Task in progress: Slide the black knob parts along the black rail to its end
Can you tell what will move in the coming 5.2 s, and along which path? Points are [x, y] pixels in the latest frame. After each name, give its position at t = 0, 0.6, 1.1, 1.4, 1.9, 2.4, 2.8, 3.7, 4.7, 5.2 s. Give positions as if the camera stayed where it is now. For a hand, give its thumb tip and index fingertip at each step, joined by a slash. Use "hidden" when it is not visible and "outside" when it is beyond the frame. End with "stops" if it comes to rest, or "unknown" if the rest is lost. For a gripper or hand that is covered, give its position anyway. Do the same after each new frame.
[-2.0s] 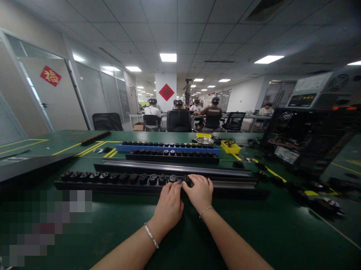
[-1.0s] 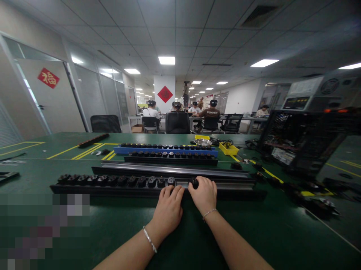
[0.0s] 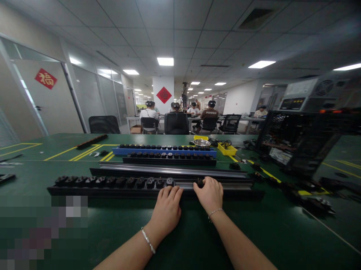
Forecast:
black knob part: [200, 182] [205, 182] [207, 182] [210, 182] [213, 182] [216, 182] [218, 182] [225, 181] [232, 182] [234, 182]
right hand: [197, 183]/[202, 184] [202, 183]/[207, 185] [204, 183]/[209, 186] [207, 183]/[211, 186] [209, 183]/[214, 186] [213, 183]/[217, 186] [215, 183]/[219, 185] [221, 183]/[225, 183] [227, 182]/[232, 183] [230, 182]/[235, 183]

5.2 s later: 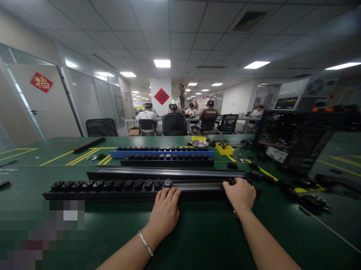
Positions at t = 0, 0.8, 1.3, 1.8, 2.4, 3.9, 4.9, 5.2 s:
black knob part: [232, 181] [238, 181] [242, 182] [246, 182] [248, 182] [270, 190] [278, 185] hidden
left hand: [174, 205]/[181, 190] [174, 205]/[181, 190] [175, 205]/[181, 190] [174, 205]/[181, 190] [175, 205]/[181, 190] [174, 206]/[181, 190] [173, 205]/[179, 189] [171, 201]/[172, 186]
right hand: [228, 182]/[232, 182] [233, 181]/[238, 182] [236, 180]/[244, 182] [239, 180]/[246, 183] [242, 181]/[249, 183] [263, 189]/[269, 190] [273, 183]/[273, 180] [245, 180]/[241, 174]

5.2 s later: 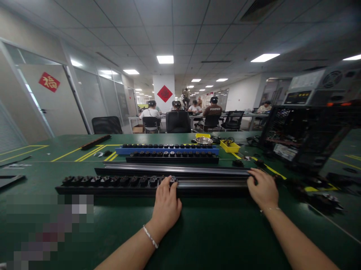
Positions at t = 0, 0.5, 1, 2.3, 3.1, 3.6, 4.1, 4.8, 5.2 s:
black knob part: [173, 180] [173, 180] [175, 180] [179, 180] [184, 181] [185, 180] [189, 181] [192, 180] [193, 180]
left hand: [175, 197]/[177, 183] [177, 198]/[176, 183] [177, 199]/[178, 184] [177, 201]/[181, 185] [179, 203]/[183, 185] [180, 203]/[184, 186] [182, 205]/[186, 186] [184, 206]/[190, 187] [183, 206]/[190, 188]
right hand: [251, 178]/[247, 172] [229, 182]/[226, 176] [214, 184]/[210, 178] unknown

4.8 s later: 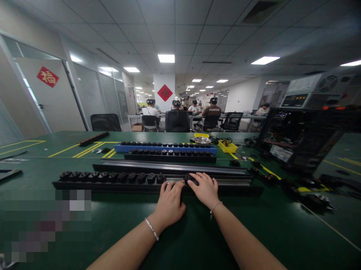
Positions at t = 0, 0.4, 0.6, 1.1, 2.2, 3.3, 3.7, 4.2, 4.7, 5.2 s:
black knob part: [189, 178] [190, 178] [192, 179] [195, 180] [201, 180] [207, 179] [210, 179] [212, 179] [216, 179] [219, 179]
right hand: [190, 180]/[190, 175] [189, 181]/[191, 176] [189, 180]/[192, 176] [193, 180]/[194, 176] [198, 180]/[200, 176] [204, 180]/[206, 177] [207, 180]/[210, 177] [209, 180]/[211, 178] [212, 180]/[215, 178] [215, 180]/[218, 179]

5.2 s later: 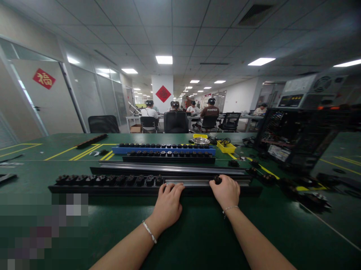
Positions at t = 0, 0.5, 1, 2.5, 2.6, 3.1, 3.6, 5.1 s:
black knob part: [218, 180] [220, 180] [221, 181] [233, 181] [234, 180] [237, 180] [240, 180] [248, 181]
right hand: [214, 181]/[217, 179] [217, 181]/[219, 179] [218, 181]/[220, 180] [229, 181]/[233, 180] [230, 181]/[233, 181] [233, 180]/[236, 180] [235, 180]/[240, 180] [242, 180]/[247, 179]

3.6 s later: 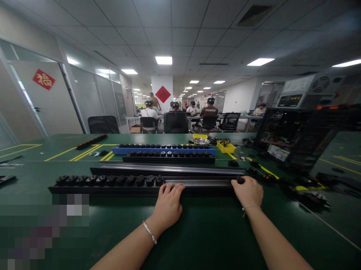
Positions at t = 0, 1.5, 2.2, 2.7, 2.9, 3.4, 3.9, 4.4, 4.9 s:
black knob part: [240, 180] [248, 181] [252, 182] [254, 181] [255, 181] [258, 181] [261, 182] stops
right hand: [235, 180]/[240, 180] [242, 180]/[247, 179] [246, 180]/[251, 179] [247, 179]/[253, 180] [248, 179]/[253, 180] [251, 180]/[255, 180] [254, 180]/[260, 179] stops

